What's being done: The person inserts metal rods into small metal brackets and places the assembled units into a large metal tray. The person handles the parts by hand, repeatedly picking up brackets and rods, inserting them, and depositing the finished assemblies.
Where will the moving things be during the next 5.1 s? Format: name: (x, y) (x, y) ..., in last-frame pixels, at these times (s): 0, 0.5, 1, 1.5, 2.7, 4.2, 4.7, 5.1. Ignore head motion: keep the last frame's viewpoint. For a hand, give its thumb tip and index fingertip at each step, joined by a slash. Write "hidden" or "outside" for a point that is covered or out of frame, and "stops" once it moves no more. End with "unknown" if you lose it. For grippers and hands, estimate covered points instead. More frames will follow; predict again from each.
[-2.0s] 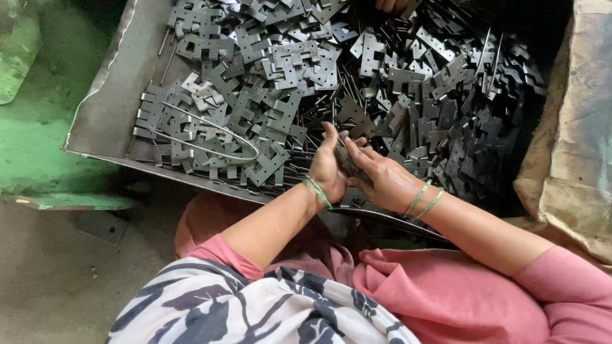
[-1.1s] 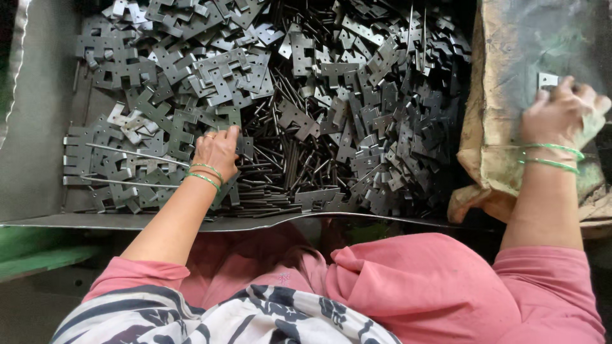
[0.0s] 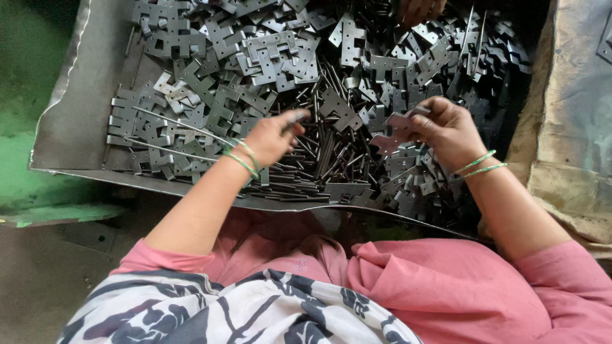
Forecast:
notched steel bracket: (293, 124) (278, 134) (360, 128) hidden hidden hidden hidden hidden
notched steel bracket: (400, 131) (402, 129) (362, 125) hidden hidden hidden hidden hidden
notched steel bracket: hidden hidden hidden (276, 124) (308, 144) outside hidden hidden
notched steel bracket: hidden hidden hidden hidden (410, 125) outside hidden hidden
notched steel bracket: hidden hidden hidden hidden hidden (294, 149) (287, 110) (293, 146)
notched steel bracket: hidden hidden hidden hidden hidden hidden (392, 151) (401, 140)
left hand: (303, 134)/(308, 118) (287, 117)/(291, 115) (350, 142)/(353, 137) (272, 134)/(276, 117) (302, 140)/(313, 132) (295, 153)/(300, 150) (303, 110)/(307, 97) (300, 152)/(306, 148)
right hand: (414, 121)/(413, 116) (410, 118)/(404, 108) (381, 142)/(370, 110) outside (422, 110)/(415, 104) (455, 122)/(448, 106) (399, 166)/(385, 158) (427, 131)/(428, 121)

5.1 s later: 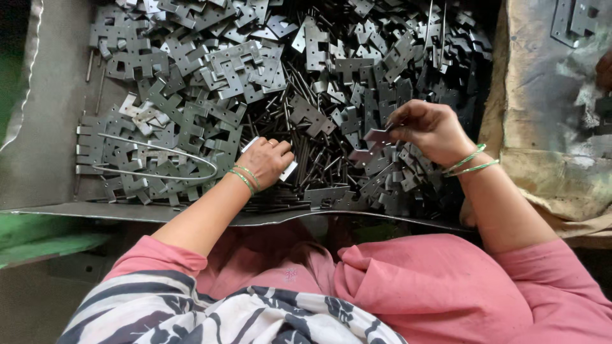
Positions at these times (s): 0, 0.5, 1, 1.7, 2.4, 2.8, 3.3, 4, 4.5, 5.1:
notched steel bracket: (271, 159) (279, 165) (311, 160) outside hidden hidden hidden hidden hidden hidden
notched steel bracket: (374, 144) (361, 145) (317, 161) outside hidden hidden hidden hidden hidden hidden
notched steel bracket: hidden hidden hidden (257, 143) (277, 165) (255, 164) (297, 167) (393, 109) (597, 104) (595, 124)
notched steel bracket: hidden hidden hidden hidden (352, 126) (388, 105) (312, 129) (395, 107) (600, 105) (599, 125)
notched steel bracket: hidden hidden hidden hidden hidden hidden hidden (262, 156) (275, 152) (284, 139)
thin steel rod: hidden hidden hidden hidden hidden (261, 158) (300, 158) hidden hidden hidden
left hand: (277, 164)/(283, 160) (281, 146)/(290, 139) (311, 138)/(326, 144) (265, 160)/(253, 137) (286, 173)/(269, 163) (260, 175)/(256, 168) (271, 140)/(299, 137) (267, 170)/(260, 165) (282, 164)/(272, 159) (292, 142)/(295, 136)
right hand: (397, 134)/(396, 124) (369, 145)/(357, 135) (328, 171)/(307, 135) (588, 118)/outside (363, 132)/(349, 114) (395, 113)/(395, 75) (317, 145)/(309, 112) (413, 123)/(413, 82) (570, 126)/(610, 75) (391, 173)/(377, 160)

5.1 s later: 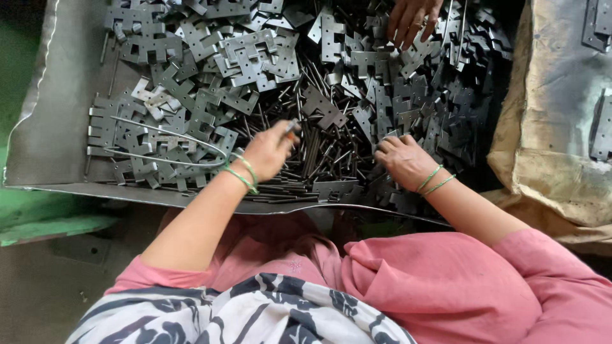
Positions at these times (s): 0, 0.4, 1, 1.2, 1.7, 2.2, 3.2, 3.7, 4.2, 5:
notched steel bracket: (290, 130) (301, 149) (210, 131) (221, 147) (298, 161) (582, 70) (585, 119) (585, 119) hidden hidden
notched steel bracket: (387, 143) (372, 137) (373, 148) hidden hidden hidden hidden hidden hidden hidden
notched steel bracket: hidden hidden hidden (373, 151) (305, 165) (585, 70) (588, 121) (588, 121) hidden hidden
notched steel bracket: hidden hidden hidden hidden hidden (249, 172) (210, 100) (275, 168) (265, 156) (585, 60)
notched steel bracket: hidden hidden hidden hidden hidden hidden hidden (369, 155) (355, 125) (585, 60)
thin steel rod: hidden hidden (224, 125) (235, 146) hidden hidden hidden hidden hidden hidden
left hand: (296, 134)/(299, 128) (299, 159)/(290, 159) (206, 112)/(211, 109) (231, 133)/(225, 126) (295, 136)/(316, 135) (234, 191)/(238, 167) (200, 101)/(203, 73) (265, 167)/(273, 164) (279, 131)/(283, 128) (242, 125)/(240, 105)
right hand: (393, 169)/(381, 155) (392, 134)/(393, 122) (368, 167)/(370, 139) (375, 156)/(377, 146) (327, 179)/(310, 153) (578, 84)/(607, 58) (364, 166)/(346, 148) (371, 158)/(377, 154) (369, 137)/(379, 100) (562, 93)/(592, 61)

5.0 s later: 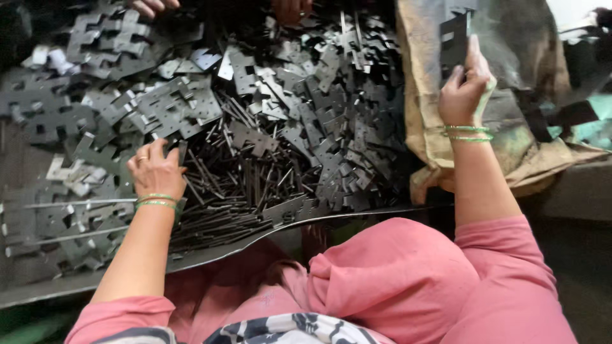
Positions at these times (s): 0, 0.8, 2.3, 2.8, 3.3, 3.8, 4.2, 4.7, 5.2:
notched steel bracket: (456, 43) (480, 93) hidden hidden hidden hidden hidden hidden hidden
notched steel bracket: (456, 43) (482, 96) hidden hidden hidden hidden hidden hidden hidden
notched steel bracket: (172, 153) (173, 150) (228, 185) (277, 161) (480, 93) (475, 90) (475, 90) hidden hidden
notched steel bracket: hidden hidden (259, 149) (278, 161) (480, 93) (479, 90) (479, 90) hidden hidden
notched steel bracket: hidden hidden hidden hidden (173, 189) (181, 183) (251, 178) (212, 181) (268, 160)
notched steel bracket: hidden hidden hidden hidden hidden (318, 141) (309, 122) (301, 133) (272, 154)
thin steel rod: hidden hidden (240, 181) (302, 156) (377, 127) (468, 91) (468, 91) hidden hidden
thin steel rod: hidden hidden hidden hidden hidden hidden hidden (229, 175) (271, 164)
left hand: (183, 171)/(175, 152) (160, 177)/(151, 141) (234, 171)/(238, 157) (208, 152)/(165, 137) (184, 196)/(163, 172) (153, 164)/(170, 154) (242, 190)/(246, 177) (218, 161)/(222, 155) (251, 173)/(263, 160)
right hand: (459, 69)/(472, 37) (301, 148)/(291, 134) (290, 160)/(281, 143) (304, 158)/(288, 139) (470, 77)/(476, 48) (317, 154)/(316, 125) (325, 133)/(319, 117) (314, 138)/(307, 121) (287, 163)/(270, 140)

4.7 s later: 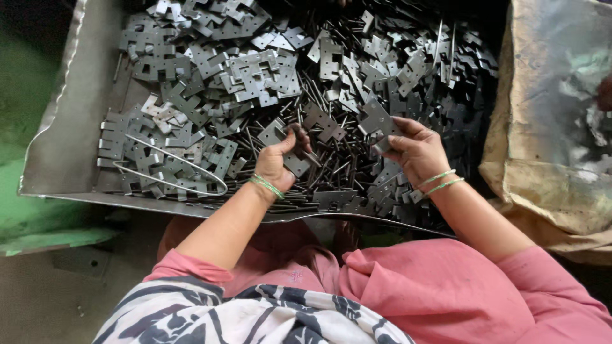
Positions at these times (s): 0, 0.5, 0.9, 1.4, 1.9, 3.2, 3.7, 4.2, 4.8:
notched steel bracket: (285, 149) (344, 142) (579, 102) (574, 130) (574, 130) hidden hidden hidden hidden
notched steel bracket: (380, 126) (348, 138) (578, 102) (578, 131) (578, 131) hidden hidden hidden hidden
notched steel bracket: hidden hidden (237, 149) (275, 163) (225, 124) (310, 165) (464, 88) (583, 128) (583, 128)
notched steel bracket: hidden hidden hidden hidden hidden (316, 170) (465, 88) (588, 131) (588, 131)
thin steel rod: (302, 148) (341, 149) (431, 141) (568, 130) (568, 130) hidden hidden hidden hidden
left hand: (295, 133)/(300, 128) (327, 150)/(336, 143) (245, 165)/(222, 144) (272, 166)/(271, 163) (195, 91)/(228, 88) (301, 135)/(331, 144) (246, 170)/(246, 168) (336, 193)/(332, 188) (314, 176)/(323, 164)
right hand: (391, 134)/(388, 117) (361, 151)/(349, 125) (570, 108)/(581, 83) (400, 128)/(406, 107) (410, 144)/(402, 131) (328, 184)/(313, 147) (464, 103)/(480, 68) (464, 126)/(462, 109) (388, 162)/(385, 154)

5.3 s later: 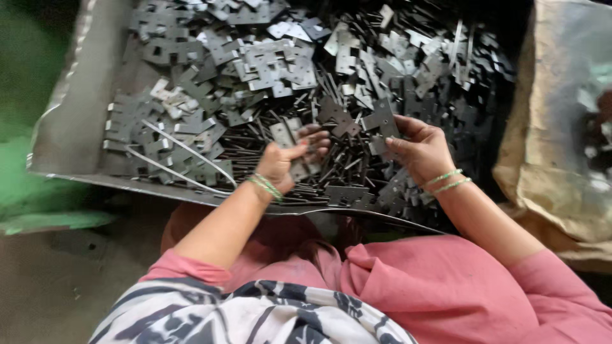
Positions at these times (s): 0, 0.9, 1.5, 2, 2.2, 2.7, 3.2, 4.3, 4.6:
notched steel bracket: (295, 149) (418, 121) (595, 137) (595, 137) (595, 137) hidden hidden hidden hidden
notched steel bracket: (382, 127) (420, 122) (600, 138) (600, 138) (600, 138) hidden hidden hidden hidden
notched steel bracket: hidden hidden (335, 160) (277, 144) (244, 100) (308, 149) (288, 113) (324, 157) (413, 116)
notched steel bracket: hidden hidden hidden (400, 182) (395, 173) (395, 154) (393, 154) (330, 162) (416, 114)
thin steel rod: (297, 148) (448, 140) (592, 132) hidden hidden hidden hidden hidden hidden
long U-shaped wire: (186, 162) (172, 171) stops
left hand: (305, 145)/(314, 132) (212, 180)/(212, 167) (331, 163)/(327, 158) (263, 116)/(278, 117) (244, 98)/(251, 80) (307, 154)/(307, 148) (310, 134)/(317, 104) (299, 126)/(331, 138) (323, 164)/(315, 137)
right hand: (387, 142)/(386, 119) (426, 133)/(427, 109) (517, 128)/(517, 109) (409, 199)/(401, 191) (402, 184)/(397, 169) (395, 167)/(394, 152) (396, 162)/(398, 155) (337, 183)/(319, 152) (443, 131)/(438, 107)

